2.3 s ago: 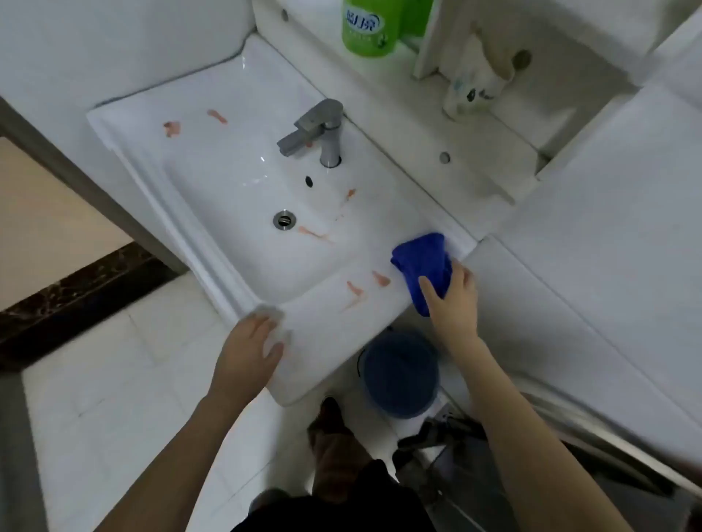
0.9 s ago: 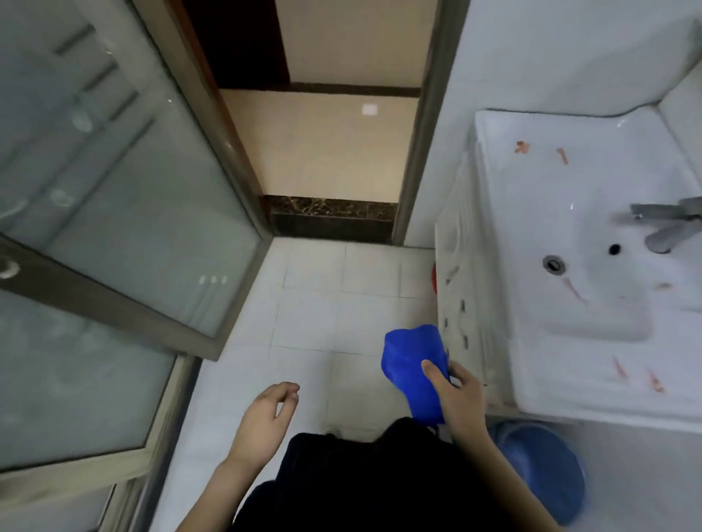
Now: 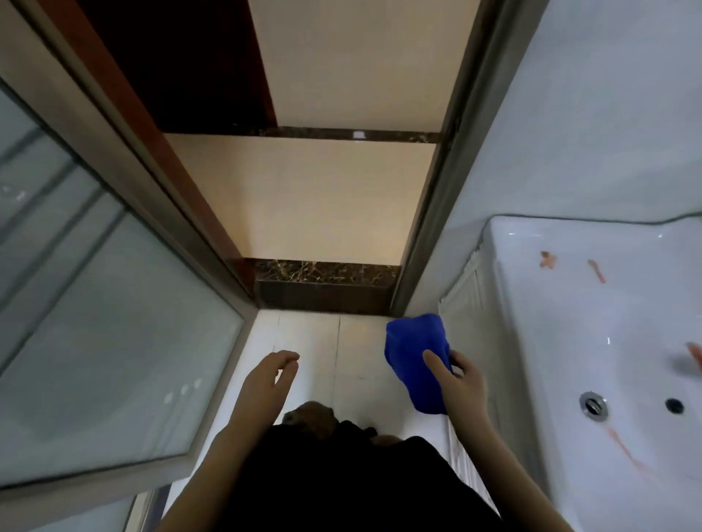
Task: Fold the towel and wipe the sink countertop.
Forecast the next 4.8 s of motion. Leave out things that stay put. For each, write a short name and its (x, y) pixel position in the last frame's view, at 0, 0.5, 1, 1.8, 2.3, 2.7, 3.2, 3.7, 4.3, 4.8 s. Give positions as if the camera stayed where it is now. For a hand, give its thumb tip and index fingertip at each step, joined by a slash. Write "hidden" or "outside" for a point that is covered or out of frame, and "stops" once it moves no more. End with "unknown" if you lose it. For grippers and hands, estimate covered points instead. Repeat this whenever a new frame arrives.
blue towel: (418, 358) (452, 301) (531, 369) (671, 411) (581, 385) (577, 391) (590, 387) (590, 390) (597, 396) (586, 391)
left hand: (293, 364)/(299, 360) (360, 251)/(364, 256) (480, 273)/(482, 280) (612, 332)/(615, 338) (549, 337)/(536, 345) (561, 361)/(577, 366) (597, 367)/(585, 350) (593, 356)/(608, 353) (609, 351)/(609, 349) (580, 342)/(584, 340)
right hand: (425, 350)/(427, 353) (458, 295)/(459, 305) (538, 376)/(532, 377) (684, 416)/(666, 424) (578, 389)/(577, 403) (610, 403)/(623, 406) (610, 410)/(616, 419) (617, 430)/(637, 441) (590, 418)/(610, 426) (583, 425)/(609, 441)

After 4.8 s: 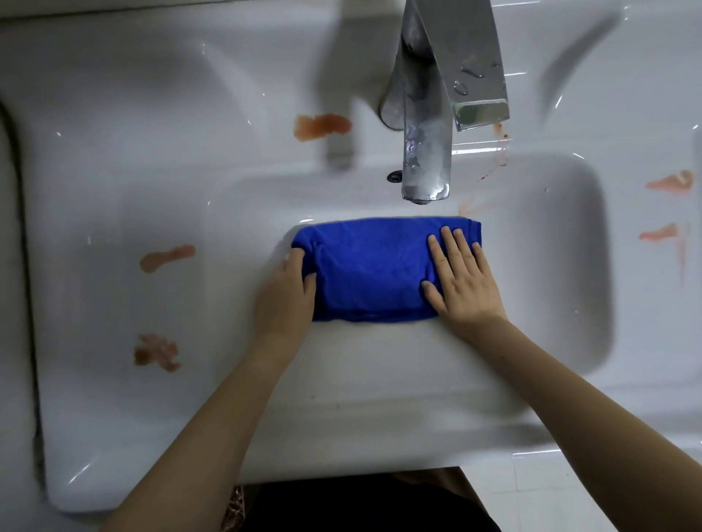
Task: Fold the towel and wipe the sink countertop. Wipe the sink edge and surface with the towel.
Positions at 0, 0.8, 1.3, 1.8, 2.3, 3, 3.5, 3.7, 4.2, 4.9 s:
blue towel: (382, 269) (439, 263) (422, 266) (434, 252) (434, 259) (416, 262) (338, 272) (232, 248) (129, 209) (167, 319)
left hand: (309, 270)/(302, 257) (444, 255)/(439, 238) (392, 265)/(383, 265) (454, 267)/(445, 251) (443, 276)/(427, 242) (334, 309)/(333, 275) (229, 344)/(237, 315) (152, 415)/(155, 396) (116, 464)/(133, 444) (115, 467)/(131, 461)
right hand: (426, 279)/(437, 240) (502, 274)/(511, 234) (500, 274)/(510, 233) (500, 274)/(510, 233) (501, 279)/(509, 240) (403, 254)/(421, 264) (315, 269)/(329, 247) (214, 263)/(222, 223) (99, 220)/(121, 183) (144, 329)/(153, 290)

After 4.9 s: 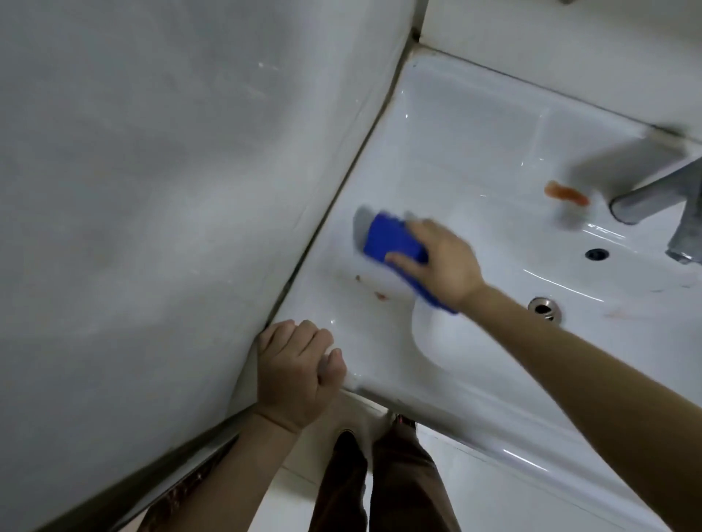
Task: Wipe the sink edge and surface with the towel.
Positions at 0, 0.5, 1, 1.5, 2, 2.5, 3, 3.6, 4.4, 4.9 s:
blue towel: (404, 258) (396, 272) (381, 300) (370, 331) (389, 215) (418, 160) (362, 344) (442, 387) (523, 426) (625, 477)
right hand: (390, 255)/(402, 234) (381, 269)/(392, 247) (371, 297)/(384, 277) (357, 336)/(370, 314) (376, 207)/(395, 197) (407, 154)/(427, 144) (343, 336)/(366, 342) (440, 383)/(460, 413) (519, 414)/(537, 455) (621, 467)/(646, 513)

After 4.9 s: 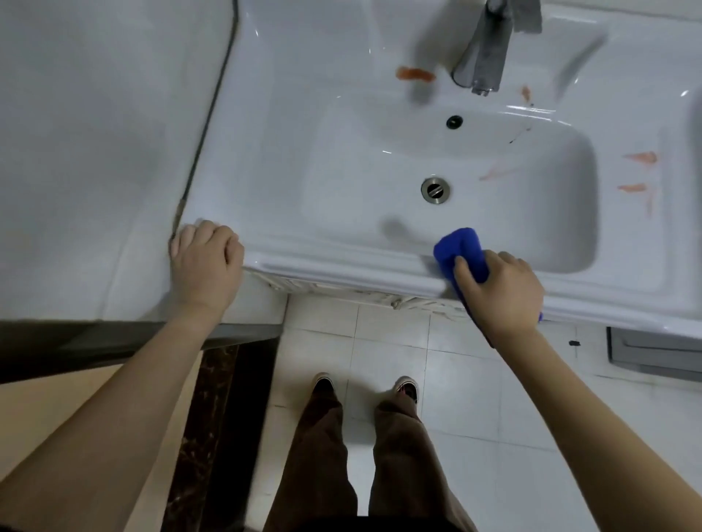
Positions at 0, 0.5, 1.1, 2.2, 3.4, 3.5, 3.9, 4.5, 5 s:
blue towel: (468, 267) (501, 270) (452, 264) (573, 277) (626, 284) (625, 284) outside outside outside
left hand: (231, 241)/(233, 247) (355, 263)/(348, 269) (356, 263)/(349, 269) (359, 265)/(349, 267) (556, 297)/(534, 300) (554, 297)/(534, 299) (558, 290)/(537, 288) stops
right hand: (464, 260)/(486, 286) (498, 266)/(521, 288) (450, 264)/(466, 280) (569, 275)/(586, 297) (622, 280)/(647, 305) (620, 282)/(648, 304) outside (701, 255)/outside (701, 227)/outside

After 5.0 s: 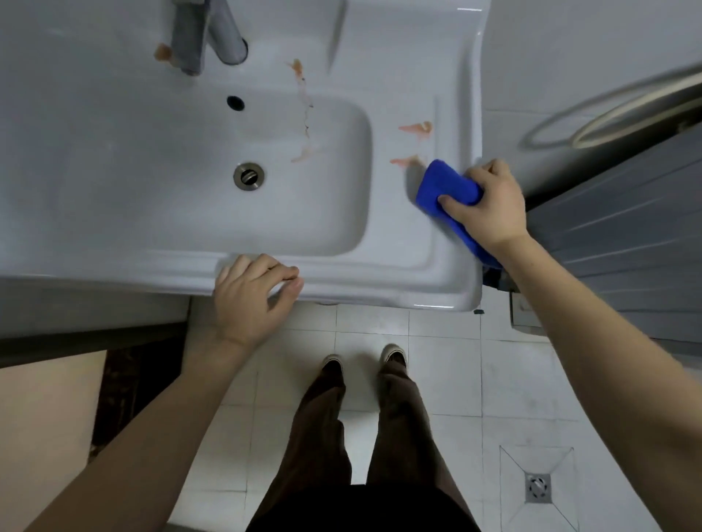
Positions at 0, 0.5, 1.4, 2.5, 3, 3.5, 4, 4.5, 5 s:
blue towel: (452, 204) (456, 226) (455, 251) (457, 216) (456, 109) (454, 143) (453, 177) (410, 93) (392, 105)
left hand: (294, 277)/(293, 276) (295, 277)/(293, 275) (296, 274)/(295, 274) (429, 288)/(414, 294) (408, 272)/(404, 283) (408, 273)/(404, 284) (400, 276)/(401, 289) (390, 276)/(395, 289) (391, 271)/(394, 284)
right hand: (443, 199)/(464, 201) (445, 220)/(466, 223) (445, 245)/(463, 250) (445, 207)/(464, 209) (449, 100)/(465, 101) (448, 137)/(465, 138) (444, 176)/(462, 170) (399, 88)/(402, 68) (381, 94)/(387, 82)

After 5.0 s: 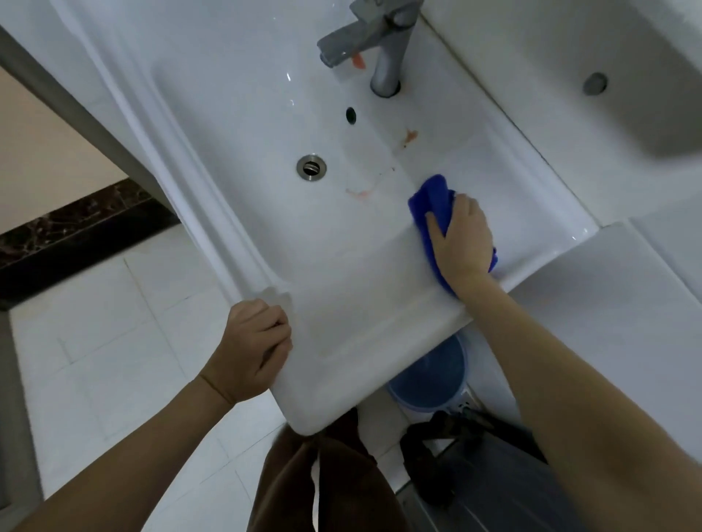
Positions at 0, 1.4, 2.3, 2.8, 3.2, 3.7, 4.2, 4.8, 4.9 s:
blue towel: (440, 227) (415, 243) (432, 226) (377, 339) (414, 446) (242, 527) outside outside outside
left hand: (286, 329)/(278, 342) (282, 324)/(277, 340) (281, 323)/(277, 339) (286, 342)/(276, 354) (215, 465)/(237, 432) outside outside outside outside
right hand: (438, 210)/(455, 209) (402, 229)/(421, 228) (425, 212)/(445, 214) (370, 316)/(386, 318) (401, 411)/(412, 427) (202, 500)/(247, 500) outside outside outside

